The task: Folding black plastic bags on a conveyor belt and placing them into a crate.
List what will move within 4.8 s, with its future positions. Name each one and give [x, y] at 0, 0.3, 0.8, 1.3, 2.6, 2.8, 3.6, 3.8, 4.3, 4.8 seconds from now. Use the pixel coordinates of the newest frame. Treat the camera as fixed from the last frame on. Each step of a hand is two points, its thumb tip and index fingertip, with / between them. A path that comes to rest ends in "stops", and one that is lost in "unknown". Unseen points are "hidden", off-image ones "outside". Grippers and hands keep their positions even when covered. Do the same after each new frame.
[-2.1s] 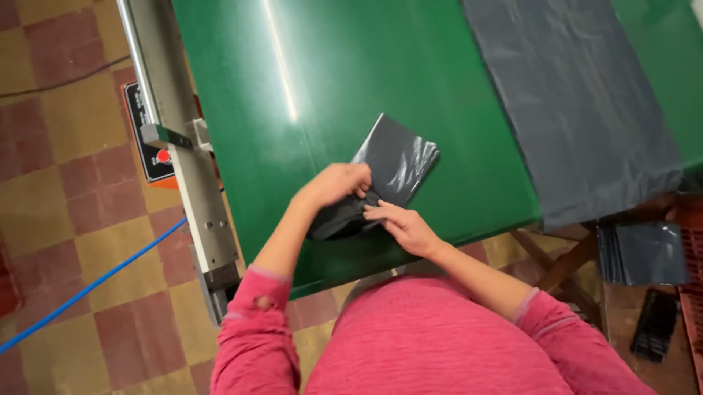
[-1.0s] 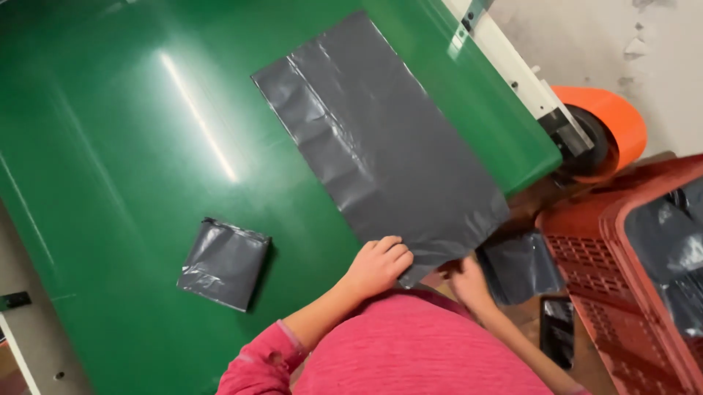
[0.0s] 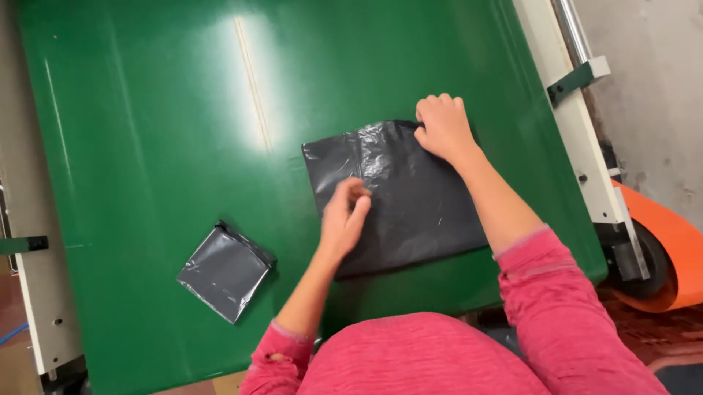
black plastic bag: [398, 200] [398, 218] [407, 316] [400, 322] [189, 346] [187, 385] outside outside outside outside
stack of folded black bags: [516, 358] [516, 358] [516, 358] [516, 358] [516, 358] [516, 358] [514, 371] [514, 374] [494, 363] outside
left hand: [363, 194]/[349, 181] [298, 204]/[339, 192] [359, 286]/[353, 283] [386, 228]/[376, 248] [236, 271]/[213, 254] [221, 285]/[210, 270] [520, 385]/[532, 356] [532, 377]/[548, 351] [516, 370]/[514, 332] outside
right hand: [423, 132]/[424, 124] [461, 222]/[460, 217] [396, 299]/[382, 276] [436, 285]/[429, 278] [262, 287]/[278, 267] [239, 319]/[261, 281] [520, 385]/[527, 379] [514, 383]/[517, 387] [503, 377]/[488, 358] outside

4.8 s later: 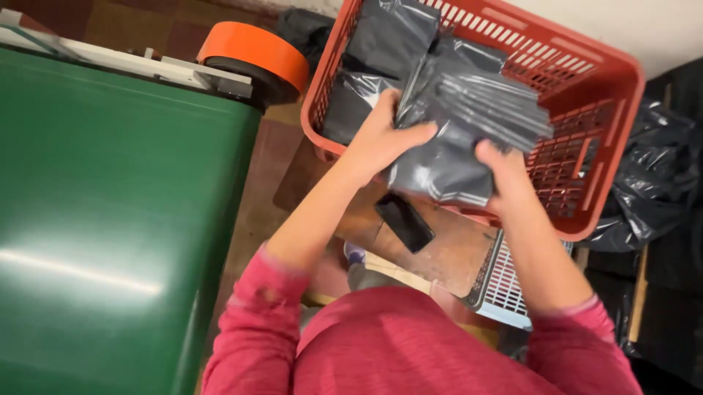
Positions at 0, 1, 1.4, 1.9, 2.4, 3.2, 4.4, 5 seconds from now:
black plastic bag: hidden [90, 236] [90, 236] [90, 236] [90, 236] [90, 236] [90, 236] [75, 245]
left hand: [432, 128]/[414, 96] outside outside outside outside outside [135, 394]/[96, 391] [161, 306]/[154, 281]
right hand: [478, 151]/[477, 127] [221, 387]/[191, 371] outside outside outside [93, 385]/[80, 394] [261, 308]/[257, 309] [254, 180]/[237, 155]

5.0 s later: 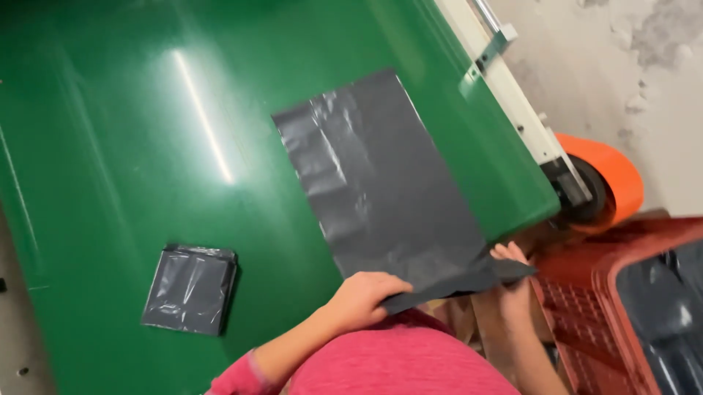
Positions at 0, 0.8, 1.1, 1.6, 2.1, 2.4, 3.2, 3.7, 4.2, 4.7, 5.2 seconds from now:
black plastic bag: [379, 192] [385, 167] [383, 169] [386, 190] [389, 227] [405, 242] [224, 295] [253, 308] outside outside outside
left hand: [388, 304]/[408, 288] [349, 159]/[328, 147] [285, 166]/[328, 161] [348, 237]/[342, 235] [368, 200]/[349, 207] [392, 226]/[376, 222] [209, 281]/[183, 283] [253, 302]/[241, 289] outside outside outside
right hand: [493, 271]/[504, 245] [407, 106]/[404, 96] [443, 173]/[438, 166] [378, 253]/[365, 224] [412, 244]/[405, 237] [422, 257]/[418, 247] [241, 293]/[252, 268] [262, 309]/[261, 269] outside outside outside

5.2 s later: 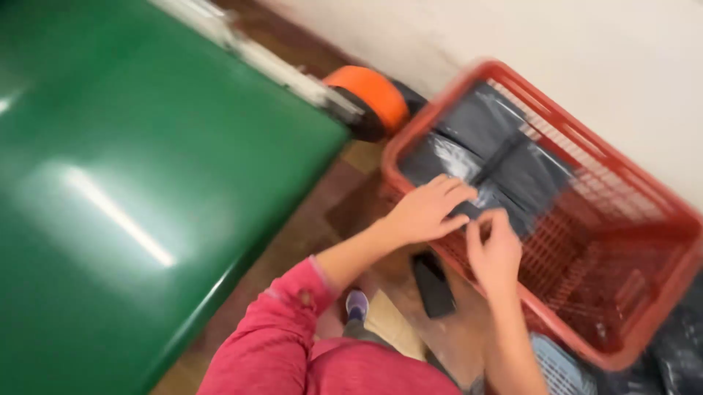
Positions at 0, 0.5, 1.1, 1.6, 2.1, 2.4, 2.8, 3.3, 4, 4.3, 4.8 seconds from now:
black plastic bag: hidden outside outside [66, 341] [70, 349] [55, 353] [54, 351] [41, 311] [127, 246] [110, 251] [91, 269]
left hand: [460, 223]/[470, 199] [164, 385]/[157, 381] [155, 391]/[106, 373] outside/[127, 390] outside/[121, 391] outside outside outside [58, 250]/[26, 253] [41, 280]/[97, 258] [77, 323]/[33, 314]
right hand: [468, 222]/[479, 224] [192, 354]/[171, 334] [177, 360]/[148, 335] [200, 351]/[159, 343] [196, 350]/[158, 344] [195, 348]/[157, 347] [193, 349]/[161, 349] [203, 318]/[184, 322] [126, 192]/[116, 183] [121, 206]/[110, 202] [164, 250]/[150, 247]

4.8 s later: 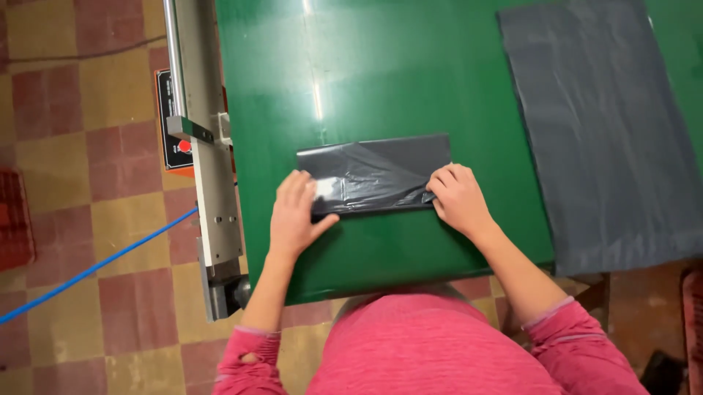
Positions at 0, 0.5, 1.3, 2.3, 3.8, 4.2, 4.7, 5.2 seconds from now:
black plastic bag: [376, 174] [410, 194] [370, 197] [370, 197] [370, 197] [370, 197] hidden hidden
black plastic bag: [599, 137] [599, 137] [599, 137] [525, 141] [550, 181] [579, 189] [402, 186] [388, 201]
left hand: [335, 214]/[313, 183] [384, 194]/[385, 209] [506, 264]/[538, 251] [488, 86]/[468, 80] [556, 144]/[529, 165] [597, 172]/[579, 165] [388, 169]/[364, 163] [387, 176]/[370, 167]
right hand: [437, 198]/[431, 189] [404, 240]/[396, 225] [523, 263]/[512, 255] [572, 60]/[582, 35] [584, 207]/[576, 198] [602, 209]/[588, 202] [420, 203]/[429, 179] [399, 214]/[428, 162]

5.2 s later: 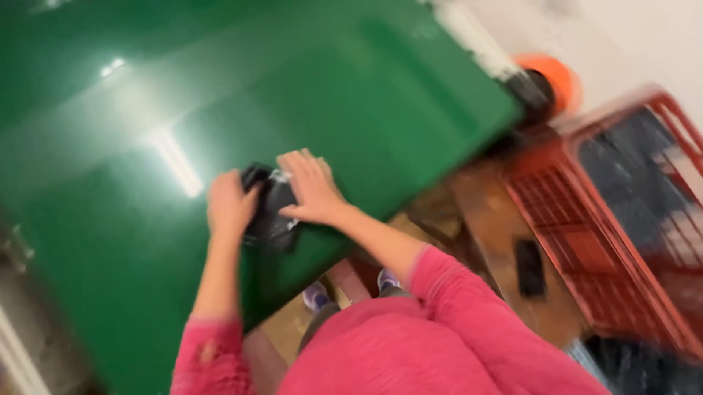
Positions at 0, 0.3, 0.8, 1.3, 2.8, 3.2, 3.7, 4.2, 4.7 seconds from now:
black plastic bag: [269, 206] [394, 181] [646, 228] [696, 212] hidden hidden hidden hidden hidden
black plastic bag: hidden hidden hidden [219, 96] [155, 283] [194, 200] [199, 172] [186, 191] [205, 218]
left hand: [258, 185]/[241, 184] [387, 173]/[387, 152] [508, 219]/[516, 198] [468, 257]/[464, 240] outside [129, 196]/[118, 196] [175, 178]/[180, 182] [166, 231]/[134, 225] [241, 244]/[245, 245]
right hand: [282, 212]/[284, 156] [393, 177]/[395, 150] [679, 245]/[688, 235] [661, 211]/[682, 206] [367, 274]/[363, 272] [237, 126]/[236, 130] [214, 128]/[207, 118] [274, 195]/[264, 191] [260, 264]/[240, 259]

